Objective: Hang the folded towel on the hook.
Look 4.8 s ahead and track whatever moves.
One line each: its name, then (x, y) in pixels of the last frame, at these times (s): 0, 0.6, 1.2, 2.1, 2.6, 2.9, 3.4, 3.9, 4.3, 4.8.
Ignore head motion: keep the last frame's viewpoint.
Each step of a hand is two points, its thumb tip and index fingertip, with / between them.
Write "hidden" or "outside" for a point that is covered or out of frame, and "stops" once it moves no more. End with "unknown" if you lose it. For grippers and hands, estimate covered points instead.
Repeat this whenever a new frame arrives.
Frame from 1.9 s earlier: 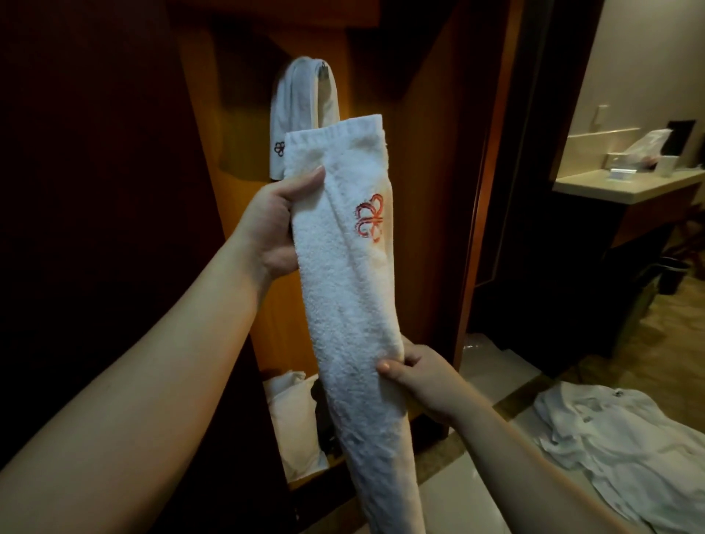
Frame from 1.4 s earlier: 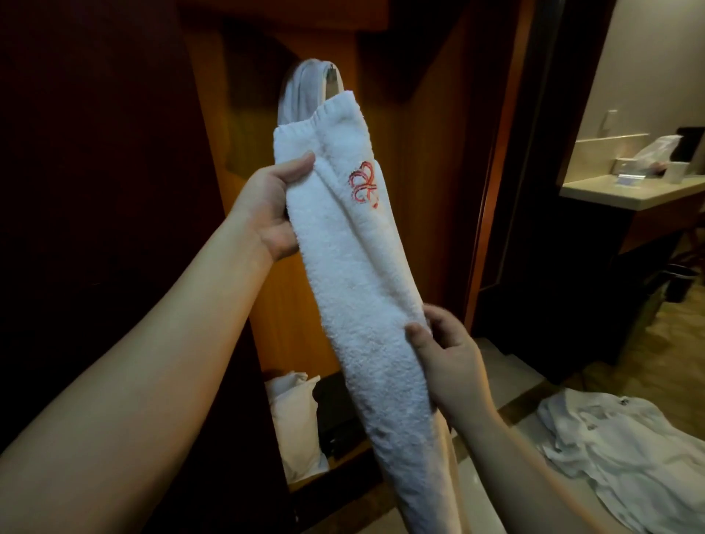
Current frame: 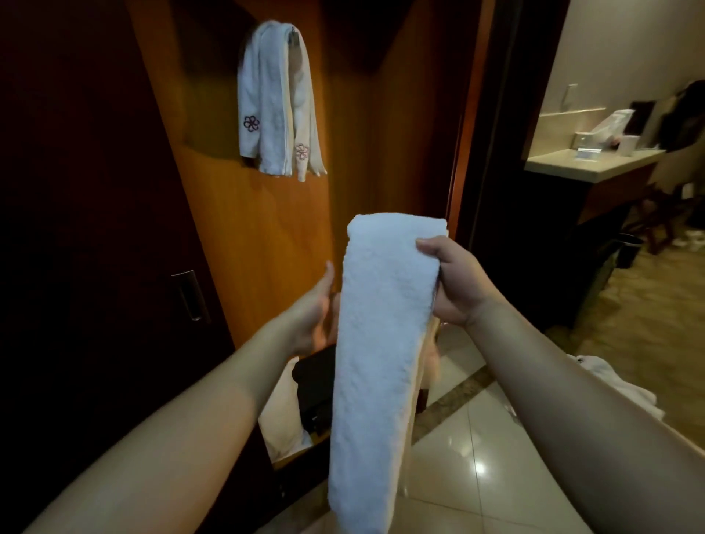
white towel with red flower emblem: (386, 319) (383, 286) (341, 171) (315, 100) (331, 68) (323, 29) outside (280, 23) (273, 35) (275, 69)
left hand: (332, 259)/(371, 292) (383, 320)/(379, 308) (347, 229)/(393, 226) (269, 111)/(285, 109) (276, 61)/(285, 70) (270, 12)/(289, 29) outside (241, 24)/(248, 39) (256, 63)/(261, 69) (273, 145)/(282, 159)
right hand: (413, 245)/(389, 241) (416, 213)/(403, 206) (340, 150)/(343, 169) (368, 97)/(364, 103) (386, 71)/(388, 77) (382, 20)/(378, 36) outside/(331, 0) (322, 24)/(319, 36) (318, 67)/(310, 78) (324, 126)/(324, 141)

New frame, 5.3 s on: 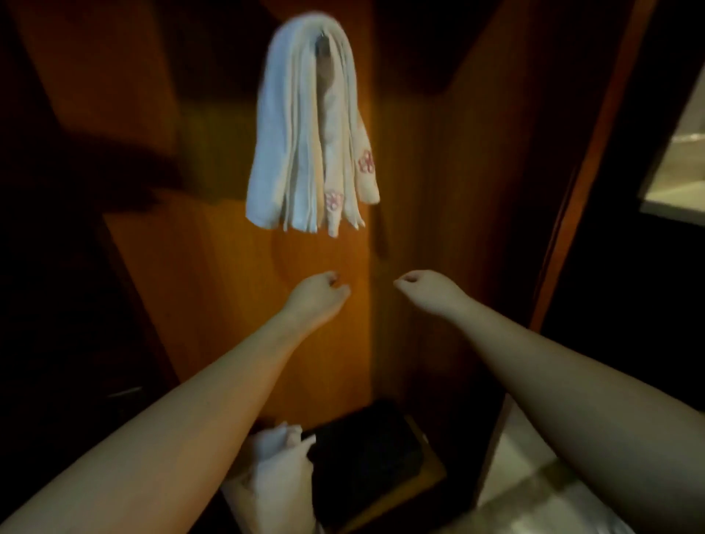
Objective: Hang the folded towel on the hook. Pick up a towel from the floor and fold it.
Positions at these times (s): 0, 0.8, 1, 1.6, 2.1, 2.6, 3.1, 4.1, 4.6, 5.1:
white towel with red flower emblem: hidden hidden hidden (624, 480) (624, 480) (624, 480) (623, 481) outside outside outside
left hand: (346, 283)/(339, 270) (525, 519)/(520, 504) (598, 533)/(588, 522) outside (672, 490)/(670, 496) (643, 524)/(638, 525) (640, 504)/(642, 507) outside outside outside
right hand: (395, 278)/(394, 283) outside outside outside outside outside outside/(661, 527) outside outside outside

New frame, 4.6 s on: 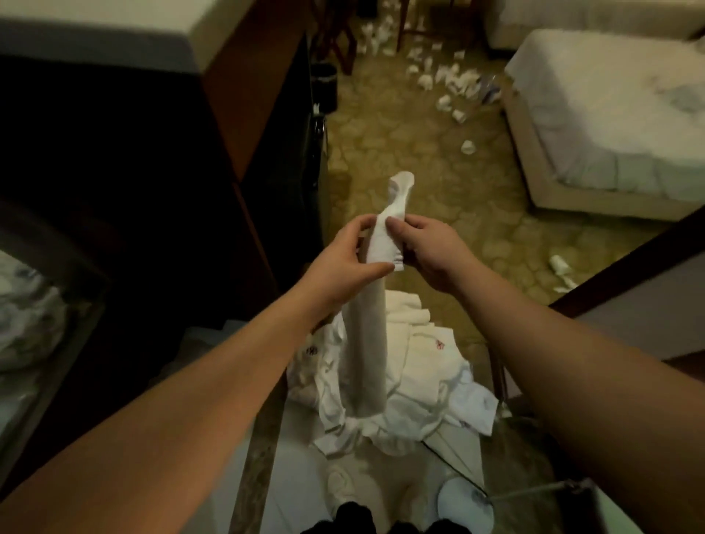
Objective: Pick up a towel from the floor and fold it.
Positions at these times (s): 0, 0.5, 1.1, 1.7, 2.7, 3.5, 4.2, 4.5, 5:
white towel with red flower emblem: (366, 319) (396, 332) outside outside hidden hidden hidden hidden hidden
left hand: (396, 264)/(376, 216) (480, 284)/(452, 208) unknown
right hand: (387, 221)/(377, 225) (491, 233)/(436, 217) unknown

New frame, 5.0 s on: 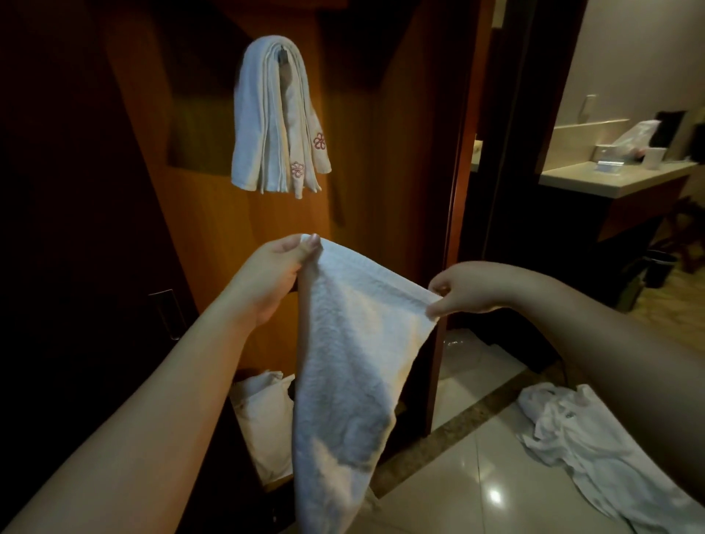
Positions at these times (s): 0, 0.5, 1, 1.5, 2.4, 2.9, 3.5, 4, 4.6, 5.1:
white towel with red flower emblem: (347, 374) (350, 355) (367, 342) (371, 378) (375, 409) (372, 422) (406, 401) (399, 392) (362, 347) (372, 337)
left hand: (317, 233)/(338, 250) (285, 219)/(303, 231) (293, 209)/(308, 226) (303, 247)/(320, 254) (356, 345)/(367, 336) (383, 345)/(387, 334) (369, 308)/(360, 295) (394, 278)/(402, 277) (375, 233)/(372, 230) (375, 193)/(372, 191)
right hand: (422, 316)/(436, 312) (425, 237)/(432, 216) (444, 217)/(437, 218) (425, 269)/(408, 274) (371, 340)/(357, 339) (348, 368)/(346, 339) (407, 322)/(394, 318) (426, 297)/(432, 273) (385, 334)/(396, 321) (389, 315)/(399, 309)

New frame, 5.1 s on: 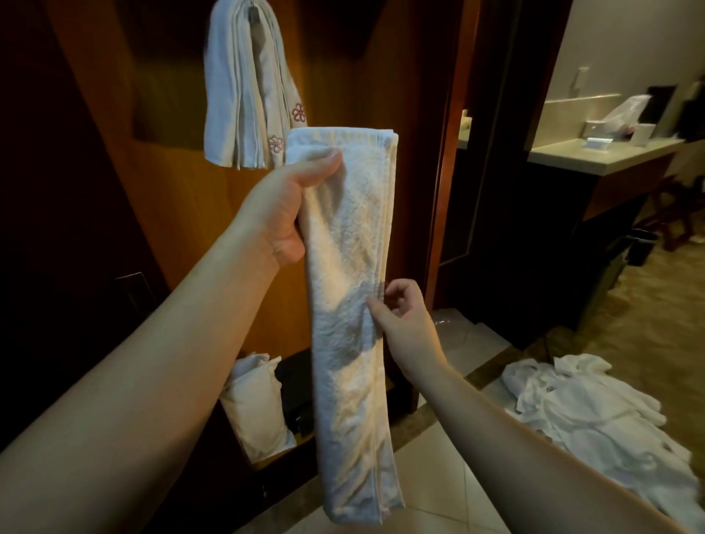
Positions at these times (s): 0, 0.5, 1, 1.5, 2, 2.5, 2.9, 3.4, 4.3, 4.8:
white towel with red flower emblem: (347, 319) (351, 307) (345, 298) (345, 305) (346, 310) (379, 298) (371, 288) (360, 312) (360, 281) (367, 246)
left hand: (347, 163)/(346, 162) (354, 149)/(347, 149) (319, 116)/(313, 130) (291, 125)/(279, 140) (293, 142)/(288, 155) (307, 228)/(308, 224) (384, 225)/(371, 230) (360, 221)/(355, 238) (385, 279)/(355, 255) (335, 276)/(337, 264)
right hand: (366, 296)/(377, 290) (369, 306)/(379, 324) (363, 321)/(359, 313) (367, 315)/(357, 311) (362, 324)/(358, 335) (398, 202)/(384, 217) (410, 187)/(361, 208) (398, 213)/(350, 238) (384, 212)/(358, 226) (386, 200)/(385, 230)

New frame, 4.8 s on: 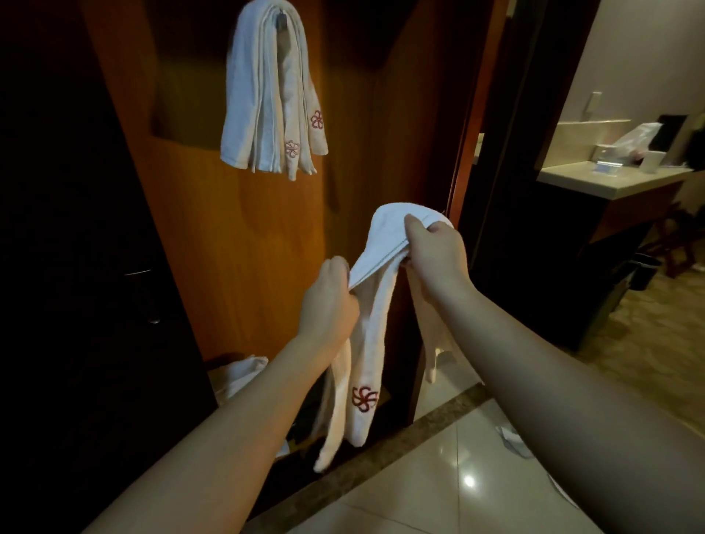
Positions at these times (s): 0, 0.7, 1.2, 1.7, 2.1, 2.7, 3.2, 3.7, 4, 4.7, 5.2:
white towel with red flower emblem: (386, 259) (403, 246) (413, 230) (401, 261) (389, 269) (372, 290) (371, 323) (375, 334) (365, 317) (357, 197) (379, 92)
left hand: (349, 287)/(353, 276) (321, 302)/(323, 299) (284, 306)/(262, 289) (279, 325)/(286, 308) (245, 309)/(257, 292) (254, 362)/(248, 366) (271, 398)/(255, 373) (275, 404)/(259, 381) (273, 399)/(261, 379) (355, 227)/(384, 235) (380, 114)/(392, 108)
right hand: (408, 214)/(405, 244) (443, 214)/(439, 217) (480, 194)/(482, 188) (471, 213)/(474, 208) (461, 244)/(468, 240) (431, 264)/(431, 256) (421, 308)/(435, 291) (433, 308)/(453, 305) (406, 277)/(406, 277) (367, 169)/(363, 161) (406, 59)/(383, 61)

